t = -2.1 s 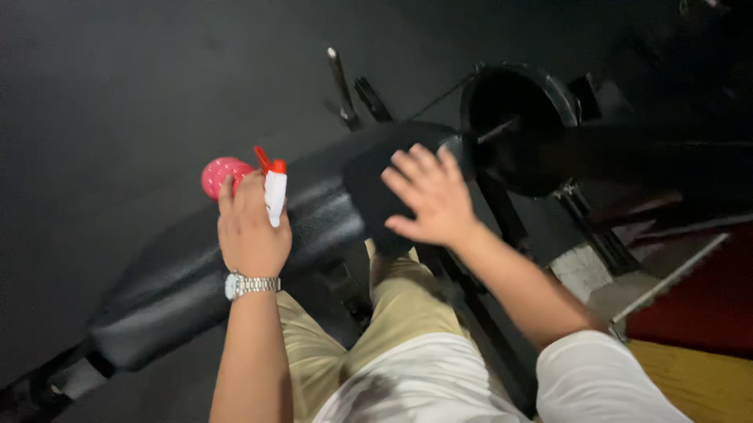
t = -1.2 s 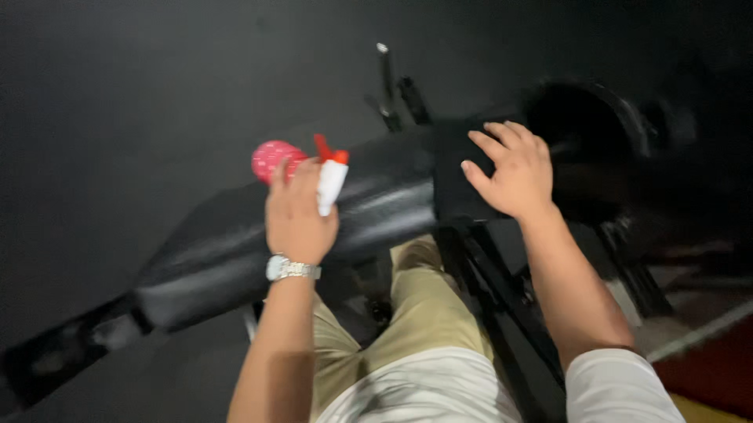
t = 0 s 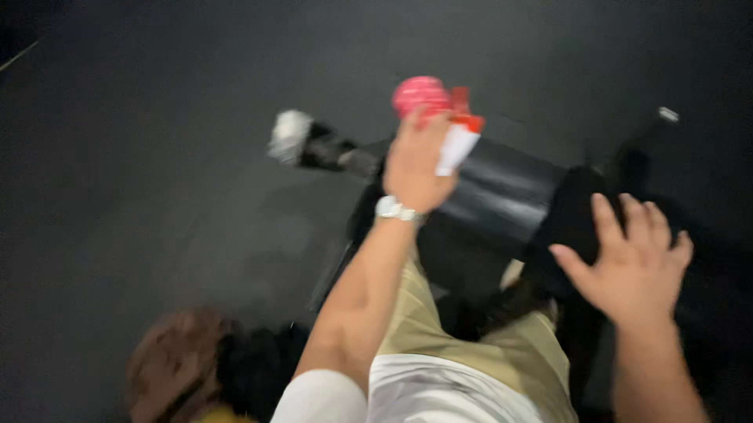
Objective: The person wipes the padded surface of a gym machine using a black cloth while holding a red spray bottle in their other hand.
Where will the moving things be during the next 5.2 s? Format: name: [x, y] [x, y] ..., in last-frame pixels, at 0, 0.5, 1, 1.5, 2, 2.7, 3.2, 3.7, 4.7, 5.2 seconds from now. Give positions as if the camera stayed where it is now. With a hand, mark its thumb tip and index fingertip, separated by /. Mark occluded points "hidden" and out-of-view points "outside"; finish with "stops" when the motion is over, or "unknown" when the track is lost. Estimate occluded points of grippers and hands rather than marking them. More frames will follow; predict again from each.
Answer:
red spray bottle with white sprayer: [437, 116] [404, 108] [429, 109] [425, 114] [448, 107] [495, 121] [493, 122] [497, 126] [483, 90] [482, 107]
black cloth: [588, 241] [463, 188] [607, 227] [479, 194] [721, 284] [574, 212] [530, 205] outside [392, 148] [404, 138]
left hand: [445, 168]/[451, 124] [427, 138]/[420, 103] [440, 160]/[443, 122] [448, 134]/[426, 105] [449, 140]/[464, 108] [501, 153]/[501, 121] [490, 147]/[498, 118] [490, 155]/[496, 126] [492, 120]/[513, 116] [502, 142]/[530, 128]
right hand: [559, 258]/[602, 206] [440, 205]/[463, 154] [543, 258]/[589, 203] [442, 222]/[464, 163] [677, 287]/[736, 257] [529, 239]/[570, 184] [480, 226]/[522, 189] outside [371, 207]/[379, 144] [388, 143]/[405, 123]

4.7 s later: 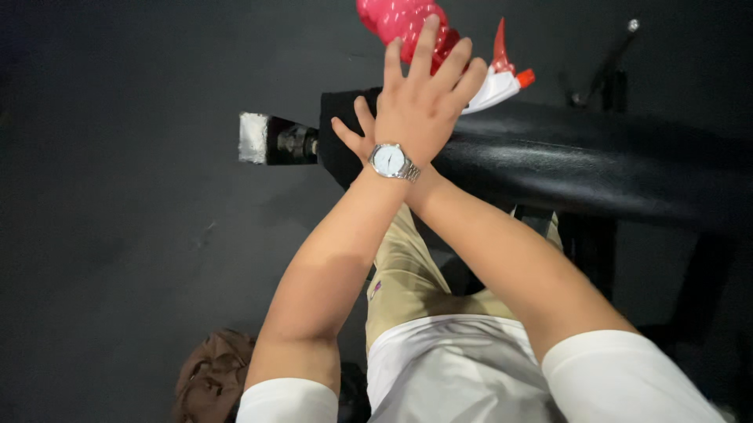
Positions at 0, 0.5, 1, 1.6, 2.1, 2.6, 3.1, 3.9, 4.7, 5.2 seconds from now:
red spray bottle with white sprayer: [438, 49] [441, 69] [435, 90] [409, 86] [405, 70] [380, 71] [368, 74] [376, 79] stops
black cloth: [359, 132] [368, 119] [640, 145] [572, 118] [479, 151] [750, 189] [509, 136] [694, 180] [552, 155] [703, 192]
left hand: [454, 79]/[475, 71] [469, 101]/[495, 80] [441, 101]/[463, 98] [427, 107]/[437, 99] [428, 101]/[441, 85] [386, 114]/[404, 77] [388, 98]/[388, 67] [396, 101]/[379, 77] [407, 101]/[391, 84] [387, 105]/[404, 80]
right hand: [352, 197]/[344, 131] [352, 128]/[365, 103] [650, 124]/[633, 118] [547, 106]/[545, 104] [465, 158]/[464, 121] [747, 177]/outside [473, 118]/[483, 107] [653, 227]/[693, 154] [530, 214]/[532, 147] [659, 226]/[677, 158]

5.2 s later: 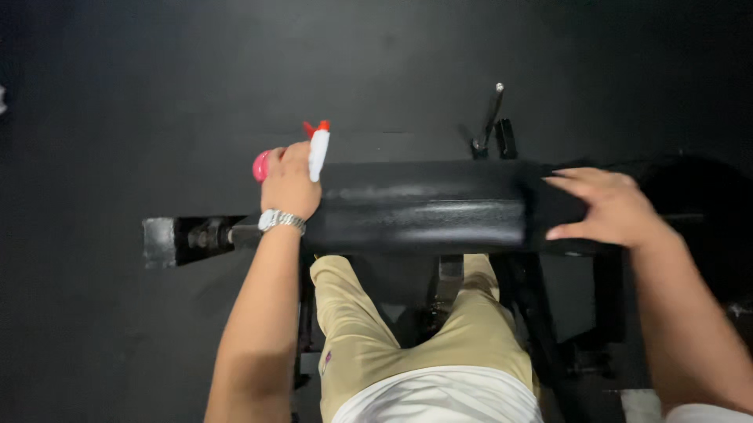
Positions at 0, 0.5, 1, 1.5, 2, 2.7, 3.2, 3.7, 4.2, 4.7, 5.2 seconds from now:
red spray bottle with white sprayer: [292, 160] [289, 168] [293, 163] [289, 161] [288, 164] [282, 162] [275, 165] [280, 167] [279, 161] stops
black cloth: [571, 209] [359, 215] [473, 204] [536, 205] [432, 202] [570, 203] [402, 208] [442, 209] [562, 215] [383, 217] [512, 207]
left hand: [303, 182]/[314, 158] [305, 180]/[311, 154] [322, 177]/[316, 159] [302, 185]/[307, 162] [316, 177]/[305, 159] [303, 178]/[298, 168] [309, 174]/[295, 159] stops
right hand: [550, 243]/[545, 186] [344, 267]/[335, 200] [457, 249]/[462, 197] [509, 242]/[516, 185] [414, 247]/[417, 189] [555, 211]/[573, 179] [375, 237]/[379, 192] [426, 254]/[430, 199] [534, 262]/[555, 198] [360, 262]/[356, 199] [500, 214]/[514, 177]

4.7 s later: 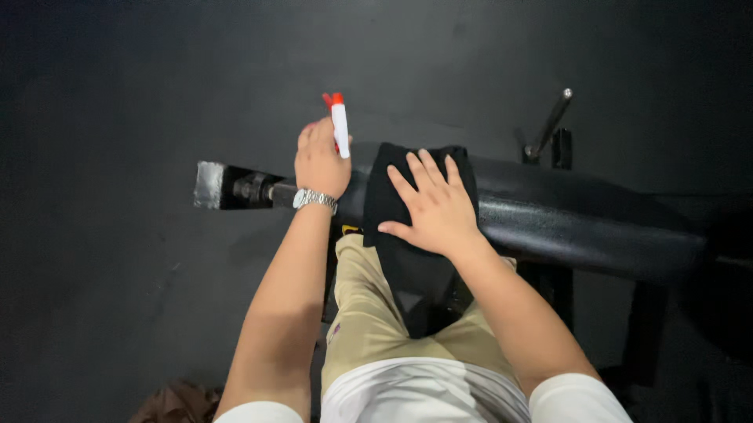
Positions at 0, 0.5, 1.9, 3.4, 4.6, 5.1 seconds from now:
black cloth: [418, 197] [554, 214] [575, 208] [552, 183] [579, 211] [523, 188]
left hand: [352, 137]/[339, 121] [352, 141]/[339, 124] [344, 142]/[342, 140] [344, 146]/[334, 130] [343, 144]/[342, 137] [341, 142]/[337, 130]
right hand: [386, 236]/[394, 175] [538, 218]/[563, 183] [644, 181]/[660, 160] [518, 156]/[532, 166] [544, 221]/[575, 179] [485, 183]/[498, 159]

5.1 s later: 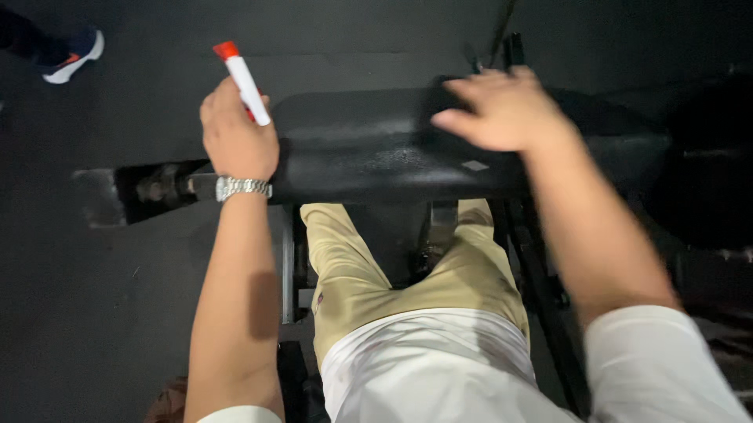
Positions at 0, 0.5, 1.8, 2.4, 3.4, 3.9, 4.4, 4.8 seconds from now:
red spray bottle with white sprayer: [244, 96] [245, 102] [241, 100] [235, 104] [230, 105] [231, 106] [228, 96] [212, 89]
black cloth: [482, 123] [380, 142] [384, 137] [575, 150] [444, 149] [368, 149] [348, 164] [306, 167]
left hand: [260, 110]/[250, 96] [263, 109]/[249, 97] [259, 109]/[245, 96] [263, 117]/[252, 96] [261, 113]/[242, 82] [266, 112]/[247, 75] [251, 95]/[230, 72] [239, 86]/[205, 50]
right hand: [440, 126]/[450, 92] [356, 191]/[359, 115] [372, 175]/[366, 122] [532, 116]/[535, 89] [434, 157]/[439, 106] [354, 180]/[350, 119] [344, 223]/[337, 158] [285, 236]/[262, 163]

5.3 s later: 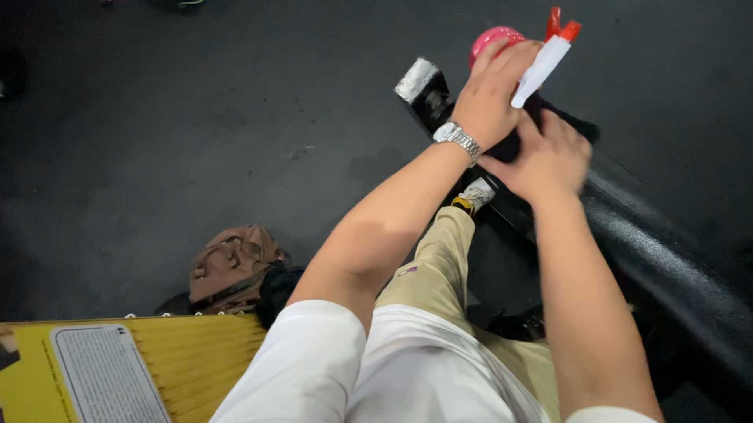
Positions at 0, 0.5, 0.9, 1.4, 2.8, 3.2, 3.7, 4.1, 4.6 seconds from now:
red spray bottle with white sprayer: [519, 56] [529, 91] [522, 86] [523, 87] [384, 106] [322, 89] [572, 80] [501, 89] [493, 90]
black cloth: [539, 141] [682, 305] [561, 166] [726, 278] [682, 223] [625, 151] [602, 172] [565, 161] [542, 140]
left hand: [521, 82]/[559, 37] [536, 115]/[552, 73] [528, 113]/[541, 85] [536, 100]/[539, 84] [395, 113]/[393, 97] [334, 122]/[344, 91] [566, 113]/[598, 74] [515, 116]/[526, 89] [508, 110]/[516, 82]
right hand: [483, 166]/[520, 121] [628, 254]/[686, 218] [523, 169]/[563, 132] [699, 296]/[746, 267] [657, 197]/[680, 188] [606, 149]/[626, 130] [534, 193]/[572, 147] [498, 211]/[521, 152] [486, 177]/[513, 125]

